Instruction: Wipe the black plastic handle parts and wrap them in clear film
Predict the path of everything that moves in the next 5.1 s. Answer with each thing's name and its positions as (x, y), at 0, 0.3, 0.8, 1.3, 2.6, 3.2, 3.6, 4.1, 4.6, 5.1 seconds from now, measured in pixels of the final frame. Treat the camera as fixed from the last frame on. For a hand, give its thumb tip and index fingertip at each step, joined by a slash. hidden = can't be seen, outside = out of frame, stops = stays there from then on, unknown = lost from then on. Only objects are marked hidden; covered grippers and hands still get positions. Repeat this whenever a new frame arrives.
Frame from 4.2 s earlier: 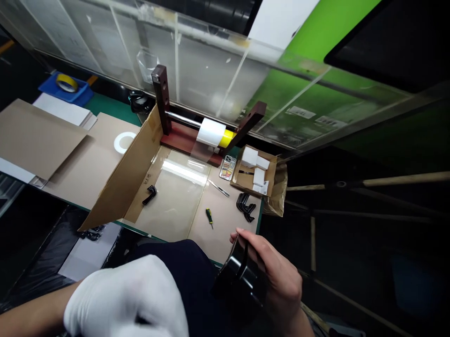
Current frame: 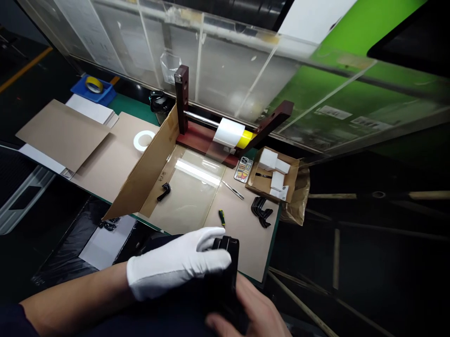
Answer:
black plastic handle: (217, 257) (222, 247) (221, 247) (218, 243) (213, 235) (201, 243) (198, 236) (199, 247) (200, 248) (193, 258)
black plastic handle: (225, 262) (224, 282) (232, 274) (226, 248) (240, 223) stops
black plastic handle: (233, 263) (230, 291) (240, 279) (232, 251) (243, 223) stops
white sponge block: (278, 181) (278, 181) (278, 181) (278, 181) (278, 181) (289, 176) (244, 221) (189, 252) (188, 249) (204, 260)
left hand: (235, 261)/(241, 247) (235, 269)/(237, 254) (228, 236)/(239, 243) (223, 232)/(238, 243) (221, 240)/(222, 236) (206, 244)/(195, 250) (203, 240)/(194, 243) (202, 253)/(200, 254) (194, 248)/(191, 257) (197, 256)/(193, 261)
right hand: (217, 299)/(207, 271) (217, 291)/(216, 257) (235, 284)/(236, 259) (232, 281)/(234, 258) (241, 235)/(246, 226) (272, 175)/(277, 174) (233, 227)/(243, 212) (194, 254)/(189, 244) (191, 250)/(187, 242) (197, 248)/(188, 247)

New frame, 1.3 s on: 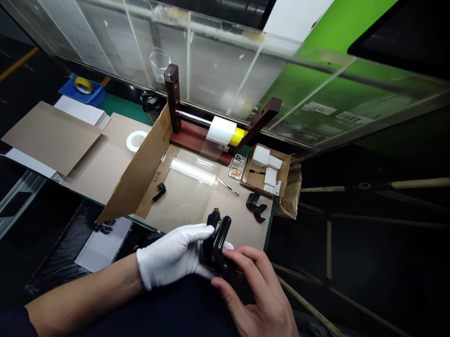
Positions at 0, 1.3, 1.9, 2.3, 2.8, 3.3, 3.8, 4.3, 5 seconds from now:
black plastic handle: (210, 239) (209, 232) (197, 241) (194, 234) (196, 245) (196, 246) (189, 256) (193, 257) (196, 252)
black plastic handle: (219, 243) (235, 219) stops
black plastic handle: (224, 246) (238, 220) stops
white sponge block: (271, 177) (271, 177) (280, 172) (238, 217) (185, 251) (184, 248) (200, 258) (201, 241) (194, 252)
left hand: (214, 228)/(229, 238) (216, 237)/(217, 233) (201, 241)/(191, 248) (198, 238)/(190, 242) (198, 251)/(196, 252) (190, 247)/(187, 256) (193, 254)/(190, 259) (197, 255)/(200, 255) (192, 265)/(196, 259)
right hand: (224, 275)/(224, 253) (236, 231)/(241, 222) (265, 171)/(269, 170) (228, 224)/(237, 208) (190, 253)/(185, 243) (187, 248)/(183, 240) (193, 246)/(184, 246) (199, 244)/(195, 233) (195, 249)/(189, 240)

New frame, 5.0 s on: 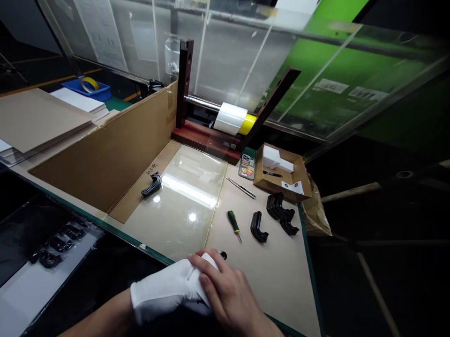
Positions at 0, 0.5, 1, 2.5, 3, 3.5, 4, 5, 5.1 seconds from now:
black plastic handle: (217, 261) (195, 268) (187, 254) (193, 261) (185, 254) (179, 249) (168, 214) (165, 218) (165, 218)
black plastic handle: (256, 229) (256, 229) (256, 229) (256, 229) (256, 229) (256, 229) (256, 229) (193, 272) (199, 263)
white sponge block: (205, 276) (204, 266) (205, 245) (200, 250) (196, 254) (210, 222) (275, 231) (212, 248) (228, 234)
left hand: (212, 290)/(218, 277) (198, 246)/(210, 247) (189, 264)/(198, 246) (211, 285)/(218, 263) unknown
right hand: (211, 259)/(198, 245) (226, 244)/(215, 228) (214, 235)/(206, 223) (205, 246)/(194, 232) (208, 241)/(196, 231) (212, 226)/(205, 219) (270, 236)/(277, 227) (208, 254)/(198, 235) (220, 244)/(212, 227)

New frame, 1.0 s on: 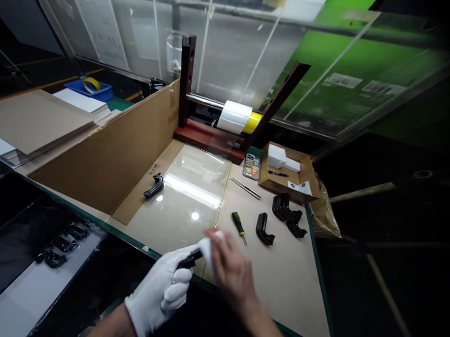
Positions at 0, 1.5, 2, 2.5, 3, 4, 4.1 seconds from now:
black plastic handle: (191, 259) (197, 267) (189, 260) (182, 253) (172, 216) (168, 220) (168, 220)
black plastic handle: (262, 231) (262, 231) (262, 231) (262, 231) (262, 231) (197, 275) (203, 266)
white sponge block: (210, 253) (205, 260) (200, 267) (215, 230) (278, 239) (212, 258) (229, 244)
left hand: (193, 270)/(203, 251) (217, 294)/(223, 270) unknown
right hand: (219, 239)/(210, 227) (209, 251)/(198, 236) (213, 246)/(200, 235) (217, 231)/(209, 222) (276, 240)/(284, 231) (213, 260)/(202, 240) (226, 250)/(216, 232)

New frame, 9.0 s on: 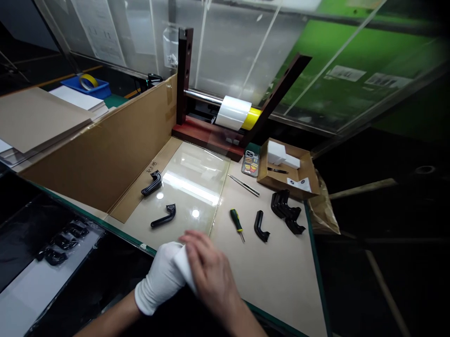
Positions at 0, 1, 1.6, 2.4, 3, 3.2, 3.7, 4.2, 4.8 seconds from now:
black plastic handle: (260, 228) (205, 241) (197, 264) (207, 255) (205, 256) (204, 256) (202, 257) (210, 256) (194, 259)
white sponge block: (185, 266) (204, 275) (206, 252) (228, 251) (202, 277) (191, 276) (211, 284) (192, 283) (242, 256)
left hand: (194, 246)/(190, 261) (207, 247)/(214, 256) (209, 256)/(206, 269) (208, 266)/(199, 269) unknown
right hand: (198, 235)/(188, 231) (197, 281)/(211, 240) (207, 246)/(196, 233) (231, 236)/(221, 226) (218, 255)/(204, 235) (203, 260)/(191, 238) (214, 251)/(200, 241) (225, 250)/(212, 228) (247, 230)/(233, 215)

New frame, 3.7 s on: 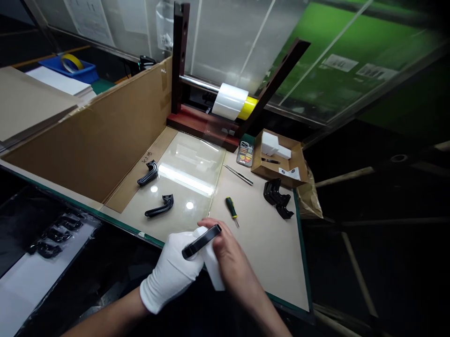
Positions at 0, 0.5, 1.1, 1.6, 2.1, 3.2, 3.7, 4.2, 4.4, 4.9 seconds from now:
black plastic handle: (202, 242) (209, 240) (193, 244) (202, 247) (203, 241) (189, 236) (206, 231) (188, 221) (190, 242) (192, 226)
white sponge block: (212, 264) (194, 264) (241, 238) (208, 241) (237, 226) (205, 237) (190, 252) (221, 272) (196, 237) (216, 221)
left hand: (205, 246)/(203, 253) (201, 252)/(195, 259) (193, 260)/(182, 262) (216, 253)/(217, 249) (202, 230)/(211, 228) (203, 230)/(211, 228) (194, 220)/(200, 223) (197, 219)/(199, 229) (211, 258)/(213, 239) (204, 255)/(207, 239)
right hand: (215, 235)/(200, 226) (225, 233)/(212, 214) (246, 214)/(232, 201) (217, 228)/(207, 213) (236, 215)/(228, 205) (213, 228)/(205, 210) (204, 229)/(198, 211) (205, 256)/(194, 246) (203, 224)/(193, 214) (216, 222)/(208, 211)

